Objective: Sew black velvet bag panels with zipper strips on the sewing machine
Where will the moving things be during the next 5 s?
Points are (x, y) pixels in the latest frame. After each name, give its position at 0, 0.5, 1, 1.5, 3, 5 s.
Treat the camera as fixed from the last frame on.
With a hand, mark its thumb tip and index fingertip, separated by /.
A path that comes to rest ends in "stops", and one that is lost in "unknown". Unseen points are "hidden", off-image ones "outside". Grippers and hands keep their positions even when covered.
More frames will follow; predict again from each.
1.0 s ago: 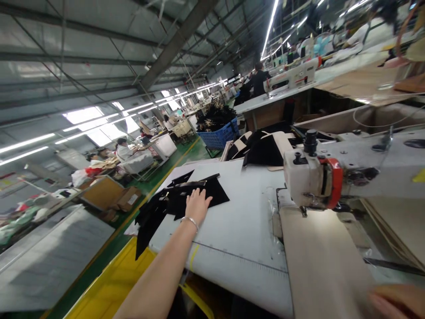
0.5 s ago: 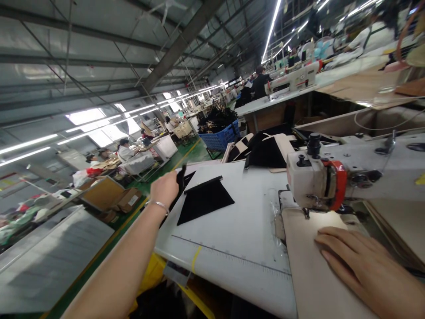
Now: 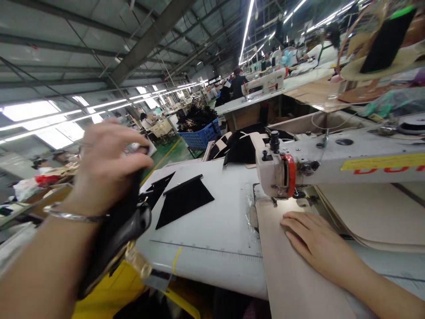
black velvet panel with zipper strip: (181, 224) (221, 272) (233, 261) (232, 262) (262, 264) (255, 225)
beige bag panel: (292, 263) (291, 265) (296, 266) (297, 269) (320, 284) (303, 238)
right hand: (289, 236)/(283, 226) (288, 230)/(281, 209) (288, 230)/(281, 210) (288, 229)/(279, 212) (287, 232)/(280, 213) (313, 296)/(298, 274)

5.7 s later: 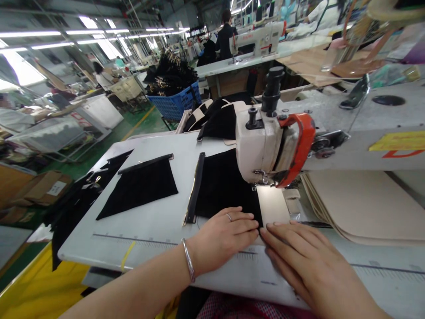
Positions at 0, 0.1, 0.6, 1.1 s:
black velvet panel with zipper strip: (222, 188) (222, 184) (220, 166) (217, 157)
beige bag panel: (273, 207) (272, 204) (268, 194) (265, 189)
left hand: (253, 242)/(262, 237) (252, 235)/(261, 231) (248, 208)/(255, 205) (246, 193)/(253, 192)
right hand: (276, 253)/(261, 233) (274, 247)/(261, 228) (267, 224)/(258, 206) (263, 210)/(258, 195)

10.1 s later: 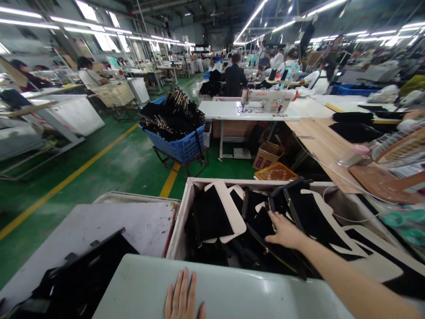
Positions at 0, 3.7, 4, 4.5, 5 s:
pile of sewn black and beige panels: (269, 229) (263, 228) (254, 227) (263, 231) (258, 227)
right hand: (260, 230)/(261, 219) (222, 233)/(226, 225) (234, 212)/(238, 206) (232, 251)/(234, 244) (223, 239)/(225, 229)

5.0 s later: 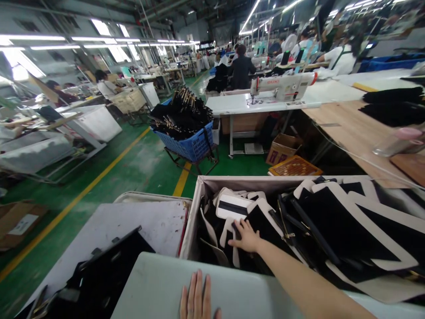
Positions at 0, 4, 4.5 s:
pile of sewn black and beige panels: (276, 229) (344, 280) (344, 280)
right hand: (237, 240)/(238, 230) (244, 226)/(242, 213) unknown

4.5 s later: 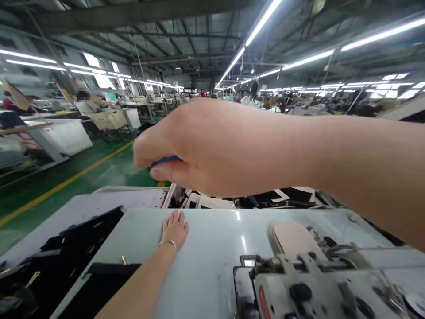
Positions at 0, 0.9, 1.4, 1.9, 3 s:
black velvet panel with zipper strip: (100, 288) outside hidden outside outside
left hand: (186, 222)/(184, 213) outside outside outside/(191, 300) outside/(190, 293)
right hand: (151, 161)/(159, 156) outside outside outside outside

